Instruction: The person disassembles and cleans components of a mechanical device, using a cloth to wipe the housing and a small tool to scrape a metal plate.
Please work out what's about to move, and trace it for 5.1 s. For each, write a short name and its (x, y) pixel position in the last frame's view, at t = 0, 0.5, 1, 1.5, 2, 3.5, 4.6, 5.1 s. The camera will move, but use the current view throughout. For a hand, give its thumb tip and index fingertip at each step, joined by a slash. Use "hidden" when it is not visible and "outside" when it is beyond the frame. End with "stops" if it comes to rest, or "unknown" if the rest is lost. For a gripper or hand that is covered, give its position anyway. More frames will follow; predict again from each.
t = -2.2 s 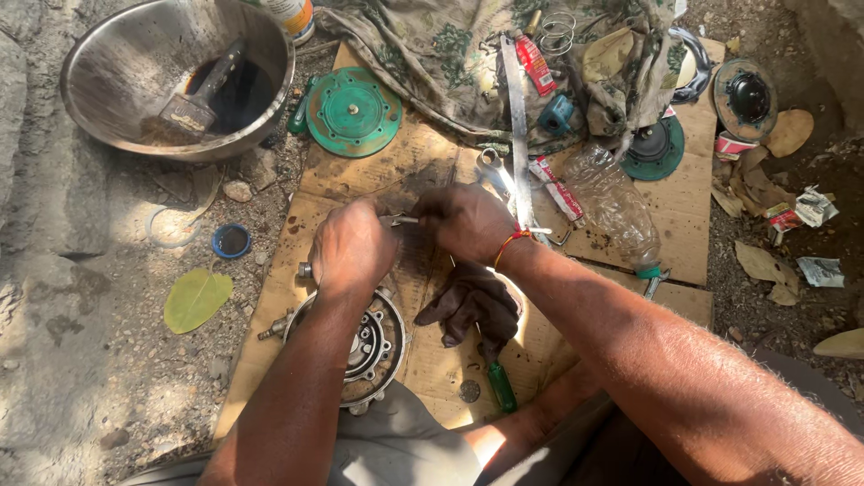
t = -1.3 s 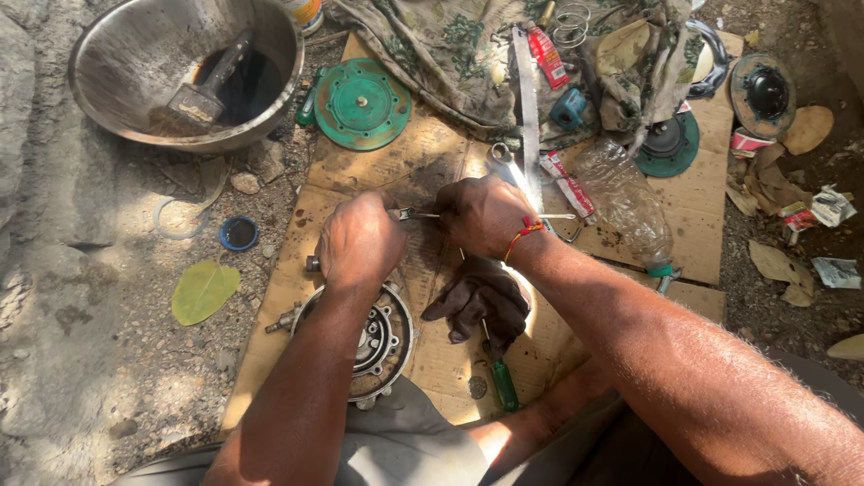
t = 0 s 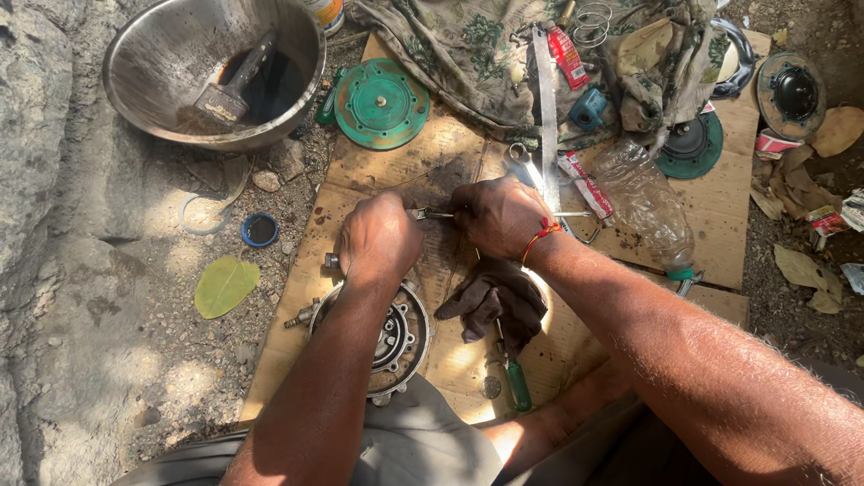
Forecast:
small slotted metal plate: (417, 213) (417, 211) (417, 215) (419, 208) (419, 211) (413, 208) (419, 205) (401, 199)
thin yellow-handled screwdriver: (508, 215) (511, 210) (492, 227) (512, 201) (509, 204) (500, 197) (539, 185) (603, 219)
dark brown rag: (495, 301) (495, 301) (495, 301) (495, 301) (495, 301) (495, 301) (495, 301) (509, 320)
left hand: (404, 221)/(404, 208) (404, 216)/(405, 208) (399, 226)/(410, 203) (408, 217)/(412, 196) (409, 218)/(410, 203) (395, 214)/(404, 208) (413, 208)/(417, 196) (387, 196)/(380, 193)
right hand: (459, 218)/(455, 209) (462, 212)/(459, 202) (444, 230)/(430, 213) (460, 205)/(462, 200) (458, 209)/(457, 201) (449, 206)/(450, 201) (478, 207)/(476, 190) (500, 301)/(503, 280)

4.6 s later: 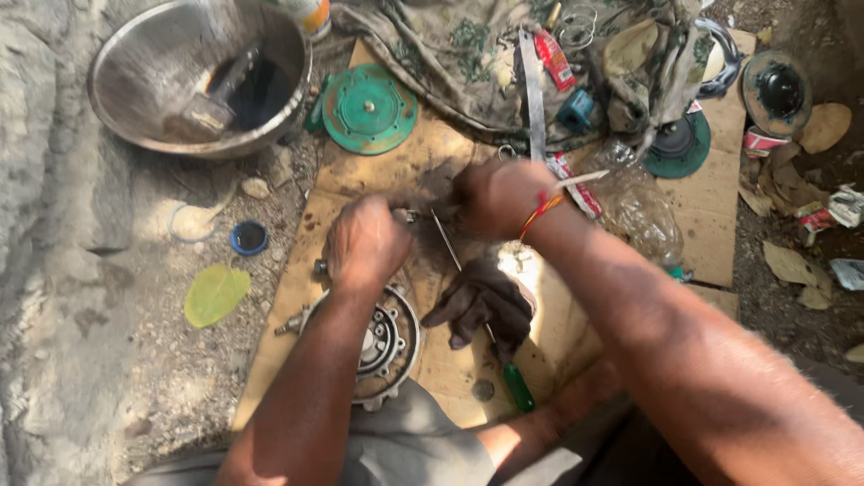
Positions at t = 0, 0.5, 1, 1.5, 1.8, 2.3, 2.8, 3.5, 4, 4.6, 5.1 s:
small slotted metal plate: (406, 215) (387, 210) (383, 202) (378, 192) (396, 194) (401, 197) (401, 196) (418, 210) (401, 217) (385, 211) (386, 216)
thin yellow-handled screwdriver: (524, 192) (588, 225) (588, 225) (588, 225) (588, 225) (588, 225) (588, 225) (588, 225) (588, 225) (588, 225) (549, 225)
dark brown rag: (483, 305) (499, 329) (457, 200) (457, 198) (447, 234) (452, 241) (452, 241) (450, 241) (474, 227) (446, 197) (402, 164)
left hand: (400, 217)/(405, 206) (373, 207)/(366, 204) (432, 212)/(438, 215) (360, 199)/(360, 196) (378, 197)/(380, 192) (379, 189)/(385, 174) (378, 194)/(393, 180) (408, 230)/(407, 205) (385, 202)/(397, 191) (365, 201)/(378, 185) (367, 207)/(386, 185)
right hand: (465, 215)/(463, 198) (488, 309)/(492, 287) (446, 196)/(447, 178) (464, 198)/(452, 163) (419, 192)/(406, 179) (421, 193)/(415, 184) (425, 192)/(419, 183) (424, 191)/(417, 178) (482, 186)/(490, 188) (479, 204)/(490, 175) (561, 209)/(571, 195)

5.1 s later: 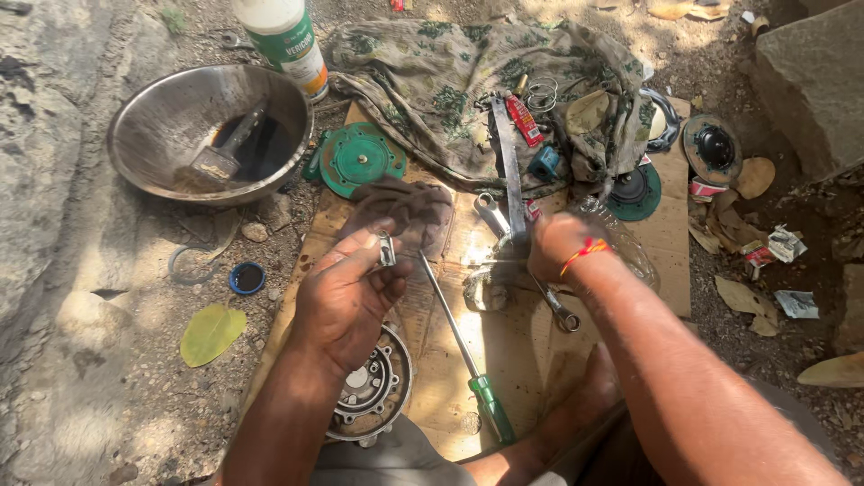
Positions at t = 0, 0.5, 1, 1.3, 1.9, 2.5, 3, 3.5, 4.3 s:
small slotted metal plate: (386, 251) (389, 248) (379, 242) (373, 234) (368, 235) (368, 228) (366, 228) (366, 236) (359, 242)
thin yellow-handled screwdriver: (532, 262) (508, 209) (409, 159) (389, 198) (288, 311) (287, 313) (273, 308) (302, 326) (292, 250)
left hand: (369, 243)/(386, 224) (372, 238)/(389, 219) (359, 234)/(373, 214) (350, 229)/(362, 205) (342, 227)/(354, 208) (342, 227)/(355, 201) (341, 226)/(360, 206) (342, 218)/(362, 218) (336, 224)/(362, 204)
right hand: (542, 248)/(550, 235) (520, 184)/(509, 141) (465, 185)/(440, 204) (435, 227)/(451, 211) (388, 278)/(380, 257) (388, 280)/(382, 256) (384, 276)/(377, 257) (390, 290)/(362, 273) (400, 257)/(396, 238)

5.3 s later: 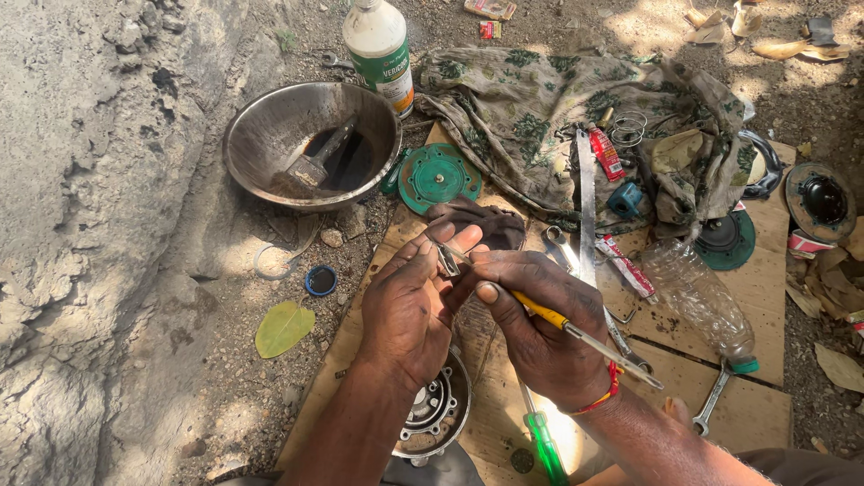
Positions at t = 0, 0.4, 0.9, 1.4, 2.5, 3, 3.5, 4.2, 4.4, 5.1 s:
thin yellow-handled screwdriver: (551, 317) (544, 329) (554, 327) (596, 270) (556, 330) (555, 337) (570, 328) (583, 279) (568, 284) (863, 164)
left hand: (423, 245)/(447, 221) (426, 247)/(450, 226) (425, 249)/(447, 226) (429, 251)/(449, 227) (426, 246)/(450, 224) (422, 242)/(446, 221) (431, 242)/(455, 223) (438, 247)/(464, 226) (421, 239)/(447, 226) (497, 268)/(483, 265)
right hand: (480, 289)/(483, 269) (475, 289)/(481, 271) (486, 280)/(486, 272) (541, 251)/(522, 249) (486, 290)/(486, 275) (480, 297)/(483, 279) (495, 281)/(498, 273) (507, 280)/(495, 284) (503, 279)/(491, 285) (799, 132)/(770, 148)

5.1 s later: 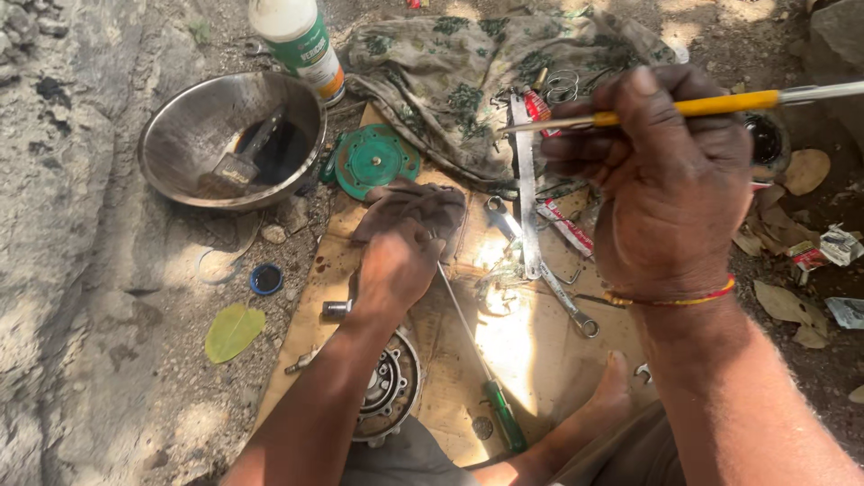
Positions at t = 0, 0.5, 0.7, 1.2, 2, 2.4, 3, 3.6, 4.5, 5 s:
small slotted metal plate: hidden hidden (408, 246) (384, 247) (394, 262) (397, 264) (370, 254) (362, 252) stops
thin yellow-handled screwdriver: (702, 107) (705, 107) (655, 125) (478, 223) (485, 223) (485, 228) (502, 267) (487, 296) (488, 264) (491, 280)
left hand: (435, 248)/(422, 246) (436, 233)/(421, 239) (399, 239)/(407, 241) (366, 245)/(366, 231) (369, 255)/(381, 254) (369, 257)/(382, 243) (344, 246)/(365, 217) (335, 246)/(359, 216) (335, 246)/(357, 210) (342, 251)/(352, 211)
right hand: (642, 80)/(621, 100) (621, 93)/(602, 114) (587, 111)/(571, 125) (412, 236)/(409, 226) (414, 242)/(411, 226) (410, 243)/(408, 230) (404, 263)/(403, 247) (383, 271)/(389, 255) (394, 262)/(393, 251) (395, 273)/(392, 265)

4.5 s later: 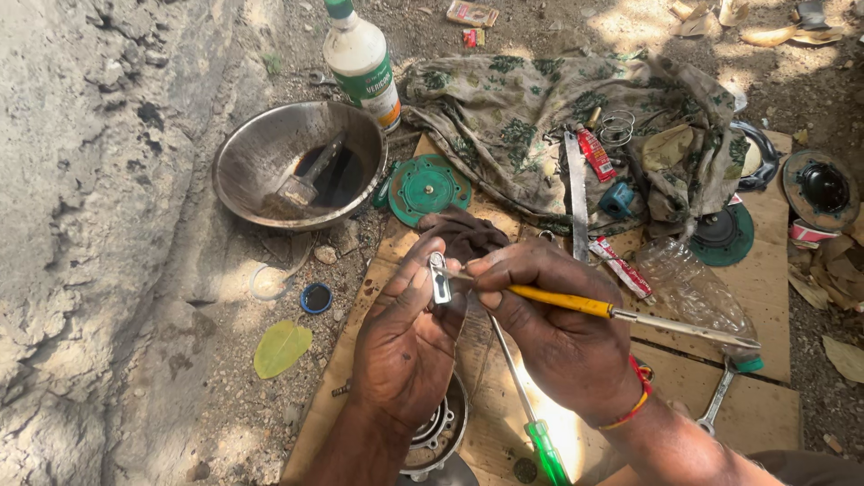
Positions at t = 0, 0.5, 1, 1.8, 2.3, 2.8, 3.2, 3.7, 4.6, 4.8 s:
thin yellow-handled screwdriver: (586, 306) (588, 323) (584, 338) (518, 410) (546, 380) (612, 343) (576, 350) (572, 352) (589, 303) (586, 301)
right hand: (486, 296)/(486, 285) (485, 307)/(484, 299) (473, 313)/(480, 299) (457, 348)/(441, 323) (460, 321)/(450, 304) (498, 298)/(497, 285) (478, 309)/(471, 290) (471, 305)/(472, 284) (494, 289)/(488, 271) (494, 291)/(485, 271)

